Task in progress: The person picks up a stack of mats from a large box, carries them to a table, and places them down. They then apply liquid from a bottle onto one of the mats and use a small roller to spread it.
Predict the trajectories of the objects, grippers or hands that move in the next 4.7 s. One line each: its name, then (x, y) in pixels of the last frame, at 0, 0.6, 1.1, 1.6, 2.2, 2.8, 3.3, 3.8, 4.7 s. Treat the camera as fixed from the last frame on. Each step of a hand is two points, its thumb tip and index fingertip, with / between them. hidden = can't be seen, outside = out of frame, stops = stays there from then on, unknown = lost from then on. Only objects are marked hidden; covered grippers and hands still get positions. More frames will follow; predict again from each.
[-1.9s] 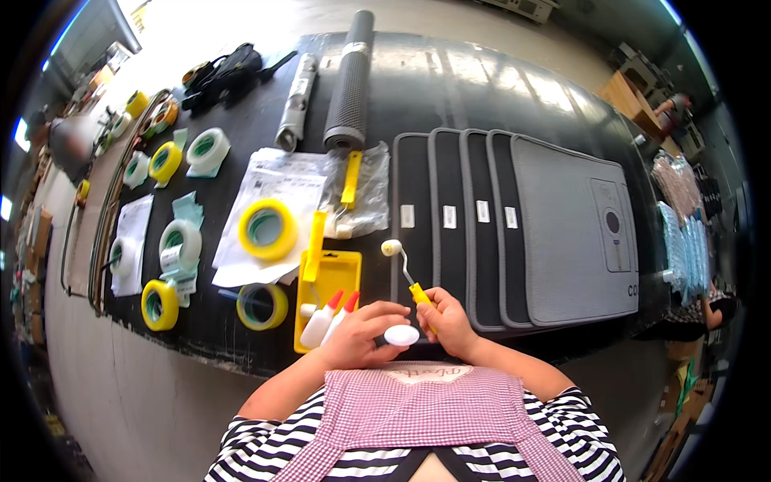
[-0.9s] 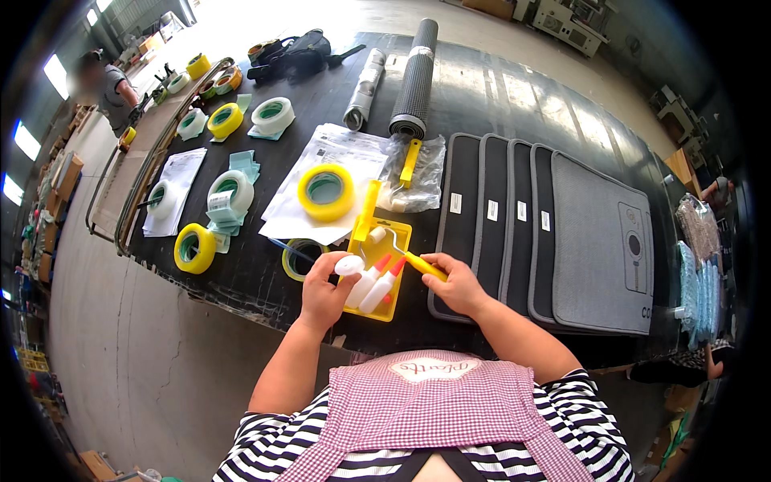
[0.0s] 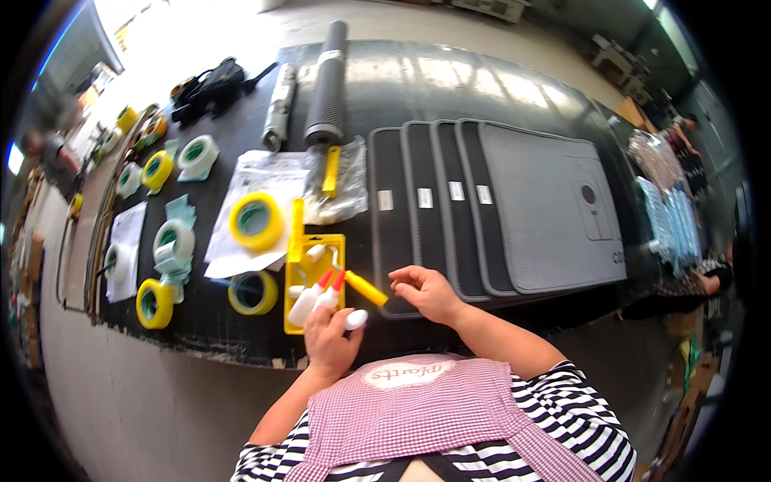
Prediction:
stack of gray mats: (504, 211) (504, 211) (517, 211) (518, 186) (474, 94) (619, 132) (619, 132) hidden hidden
left hand: (359, 325)/(352, 312) (348, 352)/(327, 352) (408, 307)/(409, 311) (469, 264)/(460, 264) (422, 113)/(421, 114) (607, 266)/(606, 267) unknown
right hand: (397, 287)/(391, 279) (580, 282)/(581, 285) (588, 269)/(579, 273) (582, 246)/(578, 247) (540, 154)/(538, 153) (577, 326)/(576, 322) (616, 395)/(615, 391) (534, 476)/(532, 477) (650, 433)/(649, 433)

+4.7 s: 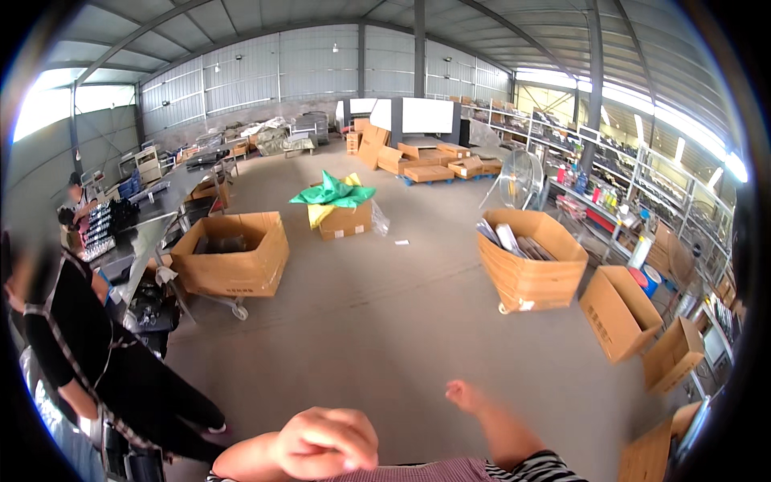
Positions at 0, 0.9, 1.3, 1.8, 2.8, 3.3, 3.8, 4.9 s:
large cardboard box on wheels: (346, 217) (346, 217) (346, 217) (346, 217) (328, 216) (329, 214) (327, 217) (321, 218)
green woven sack with handwriting: (354, 196) (354, 196) (354, 196) (354, 196) (354, 196) (345, 203) (346, 205) (339, 210)
crumpled green woven sack: (323, 190) (323, 190) (323, 190) (323, 190) (323, 190) (311, 199) stops
yellow woven sack: (318, 214) (318, 214) (318, 214) (318, 214) (318, 214) (312, 208) (316, 208) (314, 196)
left hand: (357, 457)/(373, 464) (295, 303)/(296, 308) (292, 272)/(294, 276) (292, 228)/(290, 231) (308, 229)/(308, 231) (320, 221)/(321, 220) (322, 222)/(322, 223) (327, 224)/(326, 227)
right hand: (447, 393)/(448, 387) (392, 273)/(398, 272) (340, 245)/(340, 246) (344, 237)/(345, 239) (337, 216)/(341, 214) (334, 213)/(338, 211) (334, 215)/(337, 214) (337, 218)/(339, 219)

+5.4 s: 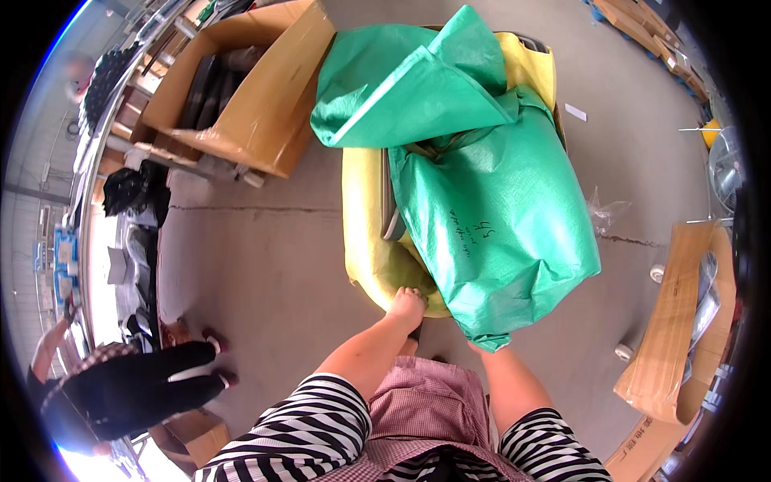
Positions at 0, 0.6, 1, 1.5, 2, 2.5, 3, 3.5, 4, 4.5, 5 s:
large cardboard box on wheels: (458, 181) (444, 171) (439, 170) (443, 146) (451, 151) stops
green woven sack with handwriting: (500, 223) (491, 212) (487, 211) (497, 221) (504, 233) (500, 220) (489, 219) (485, 232) (484, 239) (482, 236) (495, 213)
crumpled green woven sack: (410, 87) (383, 87) (372, 85) (364, 84) (367, 94) (358, 95) stops
yellow woven sack: (379, 235) (375, 239) (373, 238) (382, 232) (379, 218) (374, 205) stops
stack of brown coffee-print mats: (390, 199) (382, 198) (378, 193) (384, 184) (385, 166) (385, 175) stops
left hand: (418, 308)/(418, 305) (425, 313)/(424, 309) (431, 317)/(430, 312) (454, 350)/(451, 346) (427, 357)/(426, 345) (400, 346)/(392, 345) (411, 301)/(430, 315) (444, 303)/(426, 304) (442, 300)/(434, 301) (435, 303)/(421, 299) (413, 289)/(403, 275)
right hand: (464, 302)/(474, 290) (471, 300)/(478, 288) (479, 305)/(482, 297) (499, 337)/(497, 337) (555, 339)/(535, 356) (567, 283)/(551, 291) (549, 317)/(535, 322) (500, 359)/(497, 356) (587, 297)/(561, 302) (590, 254)/(571, 265) (586, 202)/(585, 180)

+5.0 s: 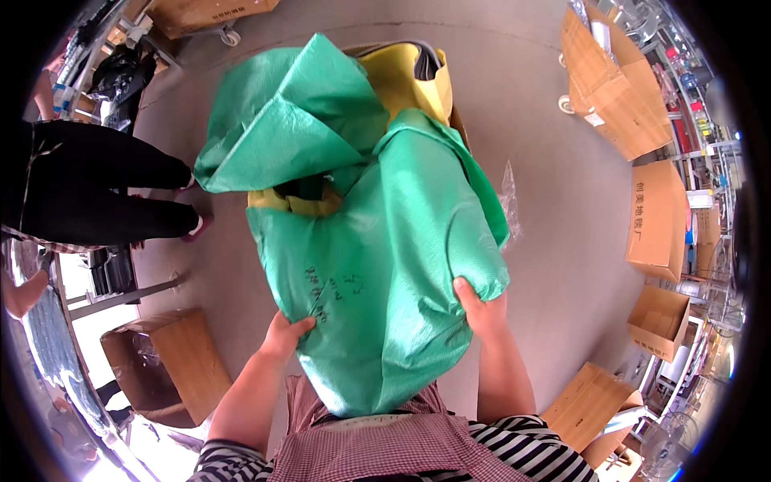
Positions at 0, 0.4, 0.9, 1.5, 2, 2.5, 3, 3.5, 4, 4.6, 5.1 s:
green woven sack with handwriting: (385, 265) (385, 280) (414, 256) (417, 262) (424, 188) (426, 194) stops
yellow woven sack: (289, 205) (289, 205) (289, 205) (289, 205) (289, 205) (289, 205) (315, 259) (275, 266) hidden hidden outside
stack of brown coffee-print mats: (282, 253) (282, 253) (282, 253) (282, 253) (282, 253) (295, 248) (299, 246) (197, 268) (134, 406) (25, 307) hidden
left hand: (313, 321)/(310, 304) (332, 332)/(328, 309) (429, 342)/(429, 344) (320, 318)/(302, 318) (384, 340)/(380, 335) (336, 293)/(317, 302) (335, 302)/(344, 306) (324, 309)/(323, 303) (143, 444)/(123, 414) unknown
right hand: (459, 283)/(471, 257) (444, 263)/(450, 228) (439, 297)/(449, 270) (473, 272)/(472, 269) (462, 157)/(476, 145) (451, 194)/(484, 167) (377, 308)/(380, 308) (361, 360)/(374, 360) outside unknown

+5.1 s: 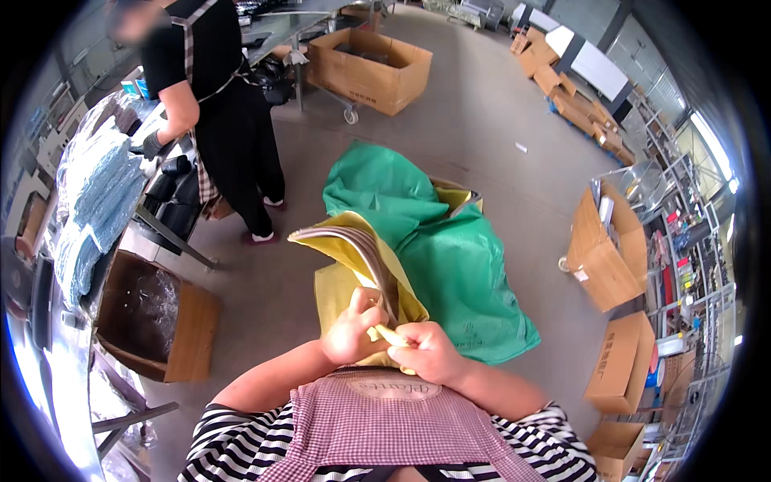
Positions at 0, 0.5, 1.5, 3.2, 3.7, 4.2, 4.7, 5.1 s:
yellow woven sack: (361, 289) (395, 313) (384, 406) (212, 441) outside (339, 291) (356, 322) (353, 336)
stack of brown coffee-print mats: (361, 255) (398, 305) (407, 253) hidden hidden (649, 401) (632, 359) (587, 281)
left hand: (390, 342)/(385, 323) (391, 364)/(386, 362) (424, 395)/(408, 390) outside outside/(198, 476) (406, 335)/(442, 312) (400, 380)/(398, 364) (388, 408)/(371, 369)
right hand: (390, 348)/(405, 356) (365, 324)/(382, 311) (431, 317)/(408, 296) unknown

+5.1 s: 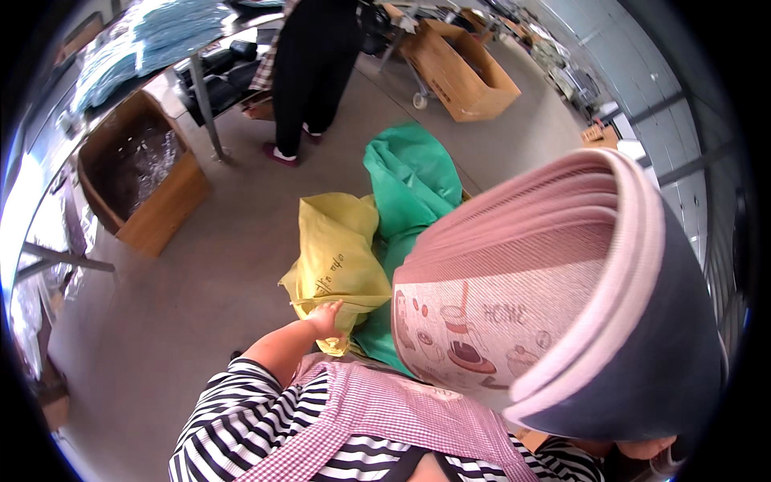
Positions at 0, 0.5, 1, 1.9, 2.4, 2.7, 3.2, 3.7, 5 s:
stack of brown coffee-print mats: (554, 301) (356, 296) hidden hidden hidden hidden hidden hidden hidden
left hand: (342, 341)/(340, 299) (210, 301)/(175, 213) unknown

